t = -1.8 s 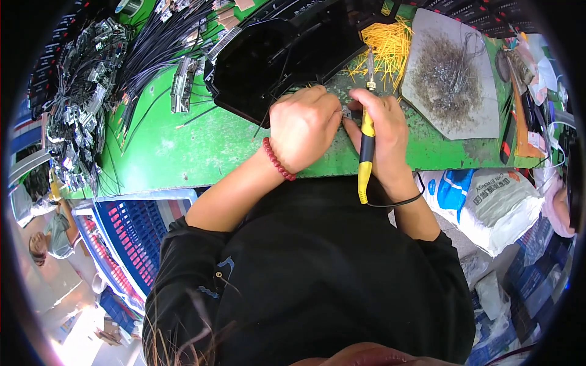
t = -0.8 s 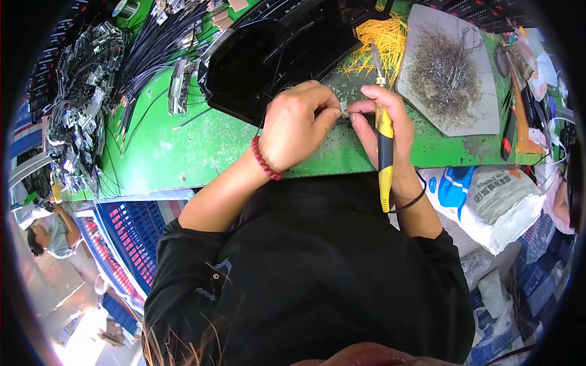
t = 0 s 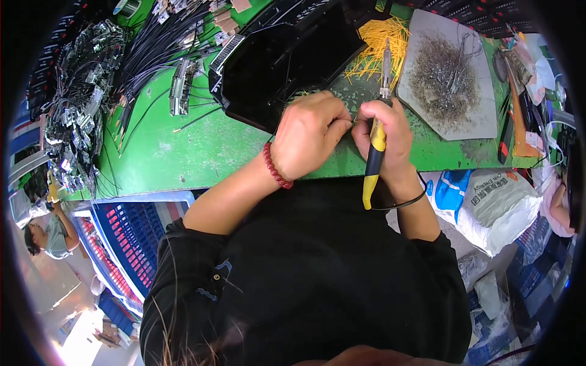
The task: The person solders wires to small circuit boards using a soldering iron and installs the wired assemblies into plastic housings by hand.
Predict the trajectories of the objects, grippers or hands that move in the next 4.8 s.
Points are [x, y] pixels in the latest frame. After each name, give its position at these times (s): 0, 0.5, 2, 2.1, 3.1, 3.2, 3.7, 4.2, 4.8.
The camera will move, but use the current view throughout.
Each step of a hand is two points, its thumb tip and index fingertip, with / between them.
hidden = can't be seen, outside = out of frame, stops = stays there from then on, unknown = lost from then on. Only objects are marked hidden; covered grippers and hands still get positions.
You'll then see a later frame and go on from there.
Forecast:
yellow and black soldering iron: [378, 130] [434, 122] [484, 155] [485, 153] [414, 154] [413, 152] [413, 151] stops
left hand: [343, 121]/[341, 119] [333, 123]/[332, 123] [328, 114]/[326, 117] [329, 115]/[326, 118] stops
right hand: [363, 116]/[366, 104] [415, 103]/[422, 82] [478, 135]/[481, 132] [477, 133]/[480, 131] [393, 143]/[400, 138] [391, 143]/[396, 137] [390, 142]/[397, 135] [393, 140]/[399, 134] [388, 139]/[395, 132]

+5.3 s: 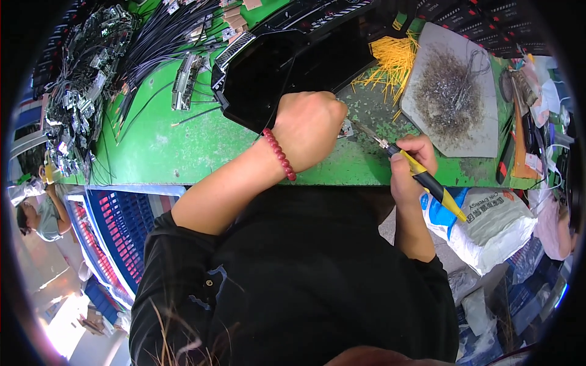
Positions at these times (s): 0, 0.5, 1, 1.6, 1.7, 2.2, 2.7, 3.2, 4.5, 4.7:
yellow and black soldering iron: [412, 165] [396, 163] [395, 164] [408, 163] [407, 163] [411, 165] [405, 162] [408, 163] [412, 160] [395, 163]
right hand: [389, 153]/[398, 146] [373, 146]/[381, 129] [373, 152]/[379, 123] [386, 153]/[394, 143] [386, 154]/[394, 144] [388, 155]/[396, 144] [384, 156]/[392, 143] [387, 155]/[393, 144] [393, 147]/[404, 122] [374, 143]/[376, 135]

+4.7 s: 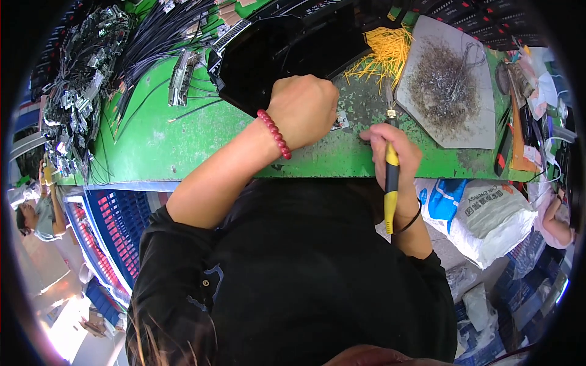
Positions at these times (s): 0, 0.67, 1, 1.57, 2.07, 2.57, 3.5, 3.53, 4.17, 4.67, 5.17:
yellow and black soldering iron: [391, 154] [368, 152] [363, 152] [381, 151] [434, 165] [476, 171] [478, 164] [476, 165] [394, 169] stops
right hand: [369, 134]/[371, 126] [350, 146]/[346, 131] [348, 147]/[343, 128] [360, 135]/[361, 122] [437, 168]/[429, 130] [468, 150]/[473, 146] [468, 142]/[472, 137] [467, 145]/[471, 139] [372, 156]/[382, 147] [370, 157]/[379, 147] [374, 158]/[384, 147]

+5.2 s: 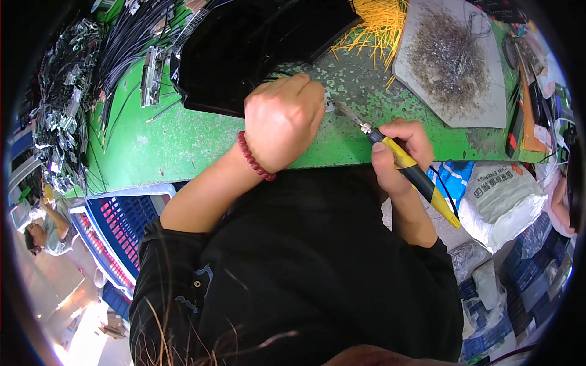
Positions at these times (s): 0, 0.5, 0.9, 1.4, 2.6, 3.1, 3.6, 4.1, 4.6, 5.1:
yellow and black soldering iron: [398, 156] [400, 150] [397, 147] [369, 113] [367, 126] [396, 134] [398, 130] [397, 127] [397, 136] [396, 130]
thin black cable: [165, 110] [165, 110] [165, 110] [165, 110] [193, 132] stops
left hand: [317, 97]/[309, 104] [317, 98]/[311, 104] [315, 97]/[308, 101] [318, 102]/[316, 93] [311, 101]/[330, 92] [322, 108]/[323, 103] [329, 123]/[328, 118] [330, 123]/[328, 118] [327, 125]/[326, 118] [330, 125]/[330, 120]
right hand: [373, 143]/[384, 130] [375, 139]/[388, 123] [369, 127]/[373, 103] [344, 95]/[347, 77] [344, 106]/[344, 95] [354, 117]/[380, 94] [350, 130]/[372, 91] [347, 130]/[366, 88] [347, 132]/[370, 96] [347, 132]/[370, 92]

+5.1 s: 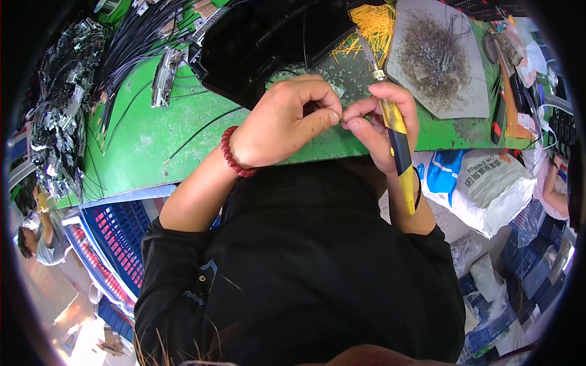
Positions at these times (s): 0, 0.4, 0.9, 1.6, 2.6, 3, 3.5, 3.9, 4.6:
yellow and black soldering iron: [392, 119] [391, 126] [387, 133] [398, 139] [477, 127] [478, 124] [456, 140] [411, 144] [404, 145]
left hand: [334, 117]/[334, 113] [335, 116]/[333, 112] [336, 123]/[333, 119] [331, 118]/[325, 116] [319, 101]/[316, 99] [319, 100]/[317, 99] [320, 100]/[317, 95] [323, 97]/[318, 95] [325, 96]/[319, 97]
right hand: [350, 123]/[368, 87] [352, 119]/[372, 91] [349, 128]/[367, 102] [362, 127]/[385, 102] [466, 103]/[469, 100] [465, 97]/[468, 97] [443, 119]/[446, 115] [392, 133]/[398, 125] [381, 135]/[391, 126]

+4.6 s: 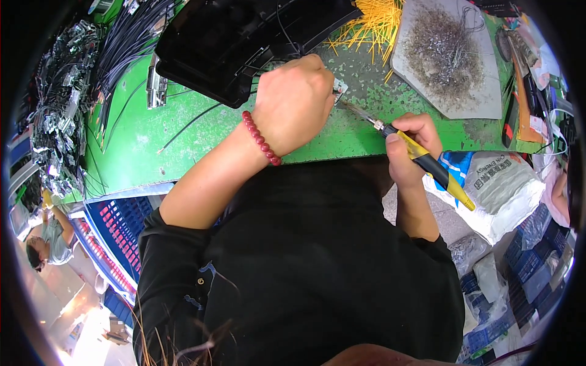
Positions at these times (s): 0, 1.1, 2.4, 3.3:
yellow and black soldering iron: [410, 147] [407, 146] [362, 107] [472, 140]
black plastic housing: [251, 33] [251, 33] [251, 33] [337, 53]
small circuit board: [339, 90] [339, 90] [305, 95] hidden
thin black cable: [196, 118] [196, 119] [175, 116] hidden
left hand: [325, 92]/[319, 92] [325, 92]/[320, 91] [299, 102]/[309, 71] outside
right hand: [385, 136]/[396, 126] [383, 134]/[392, 127] [330, 91]/[337, 77] [442, 104]/[477, 91]

